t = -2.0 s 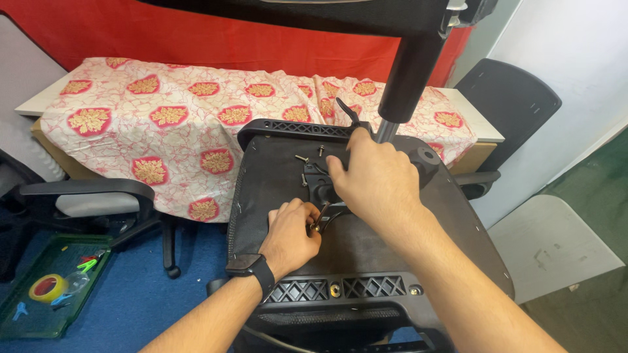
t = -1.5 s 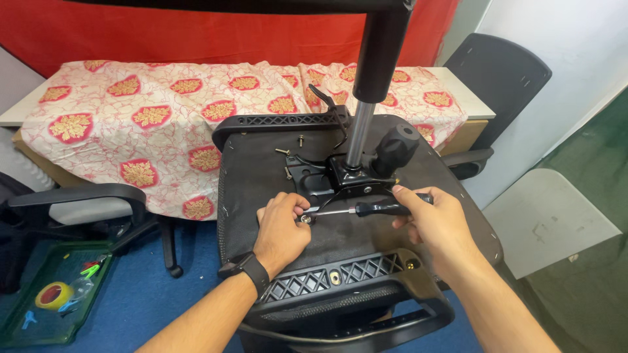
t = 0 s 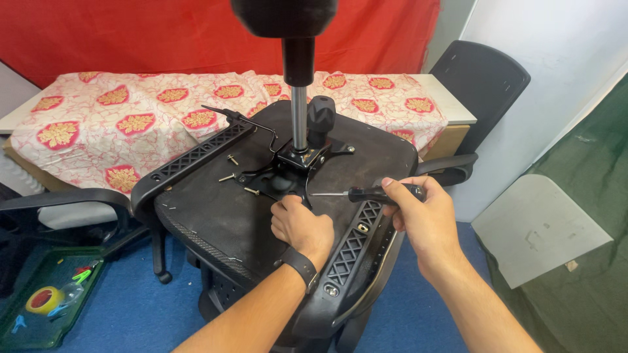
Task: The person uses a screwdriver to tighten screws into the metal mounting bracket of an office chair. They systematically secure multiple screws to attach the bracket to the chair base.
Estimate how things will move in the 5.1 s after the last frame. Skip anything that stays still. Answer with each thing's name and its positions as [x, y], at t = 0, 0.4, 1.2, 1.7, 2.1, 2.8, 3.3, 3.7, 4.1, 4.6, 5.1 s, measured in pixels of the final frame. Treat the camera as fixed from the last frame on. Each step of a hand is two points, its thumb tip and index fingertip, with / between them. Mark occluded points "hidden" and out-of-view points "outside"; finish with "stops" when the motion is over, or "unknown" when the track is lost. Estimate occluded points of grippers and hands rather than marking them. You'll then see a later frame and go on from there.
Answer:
black-handled screwdriver: [373, 194] [372, 193] [293, 195] [260, 185] [306, 184] [292, 184] [278, 182] [283, 189] [288, 193] [290, 186] [291, 188]
black office chair with metal bracket: [289, 191] [293, 189] [289, 190] [278, 187] [282, 184] [291, 187] stops
metal screw with washer: [233, 159] [233, 159] [233, 159] [233, 159] [233, 159] [193, 168] hidden hidden hidden hidden hidden
left hand: [318, 221]/[296, 200] [322, 230]/[312, 203] [198, 193]/[192, 172] [191, 208]/[177, 175] [200, 184]/[198, 166] [215, 177]/[221, 171] [225, 173]/[216, 173] [228, 182]/[224, 180] [236, 188]/[243, 193] [240, 188]/[246, 191] [242, 186]/[245, 189]
right hand: [387, 180]/[396, 186] [389, 178]/[397, 185] [314, 194]/[317, 200] [258, 199]/[265, 191] [292, 211]/[294, 202] [281, 216]/[285, 208] [270, 219]/[275, 210] [282, 223]/[284, 214] [292, 222]/[293, 217] [293, 217]/[293, 213] [294, 217]/[294, 214]

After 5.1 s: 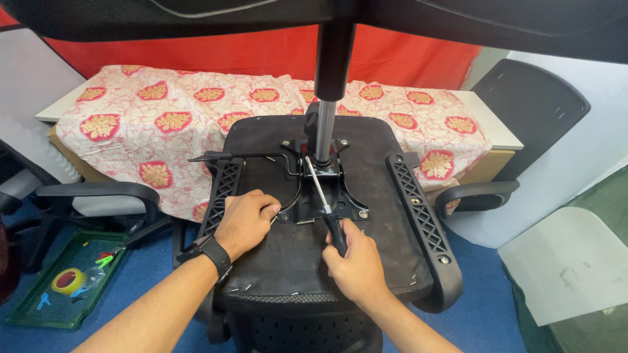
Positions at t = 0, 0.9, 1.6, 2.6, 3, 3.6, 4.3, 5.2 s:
black-handled screwdriver: [330, 215] [330, 214] [331, 214] [314, 190] [302, 168] [283, 160] [265, 165] [264, 168]
left hand: [277, 205]/[279, 208] [284, 203]/[282, 204] [289, 206]/[288, 206] [284, 217]/[285, 199] stops
right hand: [330, 246]/[330, 243] [329, 248]/[330, 242] [329, 248]/[330, 242] [324, 204]/[331, 185] [299, 169]/[309, 139] [278, 161]/[284, 130] [245, 159]/[268, 136] [244, 145]/[255, 133]

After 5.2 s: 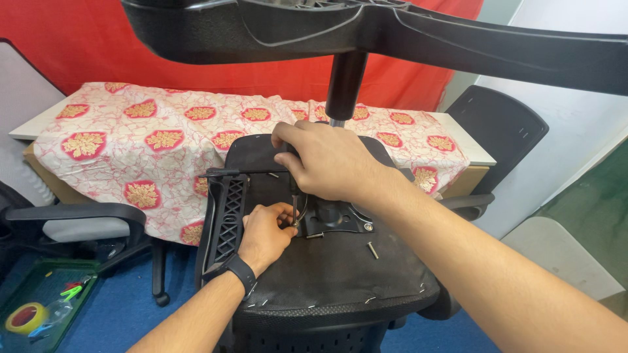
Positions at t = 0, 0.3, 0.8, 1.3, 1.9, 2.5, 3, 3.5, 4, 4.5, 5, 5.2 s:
black-handled screwdriver: [294, 180] [294, 180] [293, 179] [294, 188] [293, 192] [295, 193] [292, 186] [295, 179] [302, 178] [305, 173] [302, 193] [302, 184]
left hand: [295, 230]/[295, 215] [293, 228]/[297, 212] [297, 231]/[296, 221] [280, 226]/[293, 220] [283, 226]/[292, 222] [285, 227]/[292, 221] [293, 239]/[289, 222] stops
right hand: [278, 160]/[285, 148] [279, 160]/[293, 149] [270, 164]/[289, 152] [276, 160]/[285, 151] [267, 156]/[280, 150] [273, 158]/[286, 151] [271, 162]/[288, 150] [272, 174]/[295, 151] [280, 167]/[300, 151] [289, 172]/[303, 151] [291, 156]/[299, 145] [285, 155]/[306, 147]

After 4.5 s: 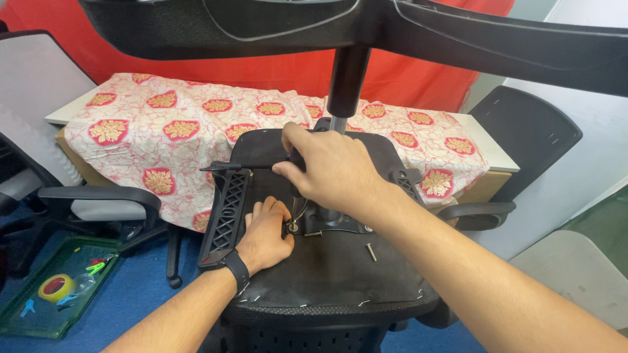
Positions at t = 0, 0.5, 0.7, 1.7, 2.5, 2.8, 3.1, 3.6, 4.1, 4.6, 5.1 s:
black-handled screwdriver: [297, 172] [294, 192] [295, 183] [290, 182] [291, 178] [291, 177] [286, 176] [283, 183] [289, 181] [289, 188] [286, 190]
right hand: [280, 170]/[297, 149] [284, 153]/[294, 143] [278, 152]/[302, 144] [268, 152]/[295, 140] [282, 151]/[279, 133] [273, 149]/[296, 148] [275, 151]/[284, 145] [269, 151]/[273, 143] [281, 148]/[288, 147] [282, 150]/[288, 141] [278, 154]/[288, 145]

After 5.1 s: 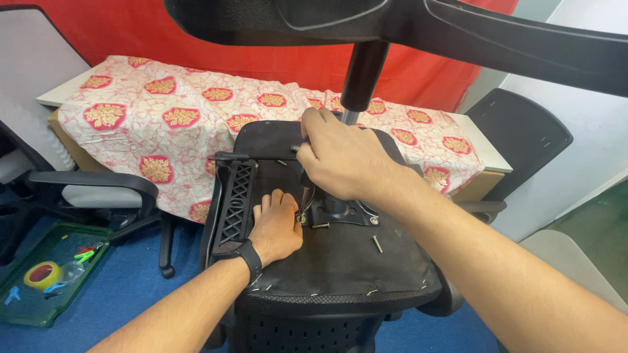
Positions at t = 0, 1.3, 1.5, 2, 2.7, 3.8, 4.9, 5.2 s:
right hand: [302, 142]/[310, 134] [288, 144]/[303, 142] [299, 140]/[312, 131] [303, 138]/[318, 136] [312, 137]/[322, 129] [296, 144]/[321, 147] [295, 136]/[314, 138] [317, 126]/[321, 126]

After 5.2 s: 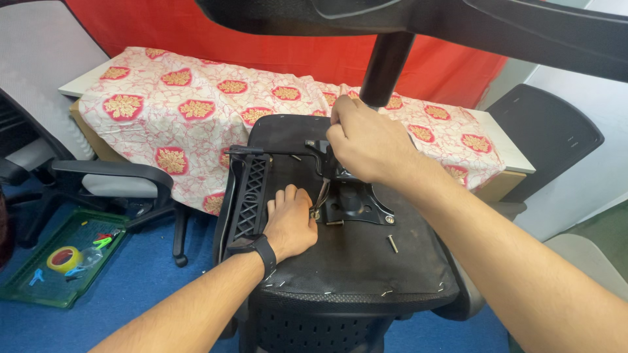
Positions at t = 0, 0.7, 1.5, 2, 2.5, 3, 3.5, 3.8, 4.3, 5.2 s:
black-handled screwdriver: [330, 167] [330, 166] [315, 165] [321, 159] [313, 154] [301, 154] [310, 156] [309, 157] [306, 158] [299, 160]
right hand: [335, 122]/[338, 122] [330, 128]/[333, 127] [288, 135]/[316, 131] [314, 109]/[313, 111] [316, 110]/[314, 116] [305, 110]/[296, 115] [328, 107]/[305, 112] [308, 114]/[320, 121] [306, 112]/[310, 120] [285, 121]/[308, 122]

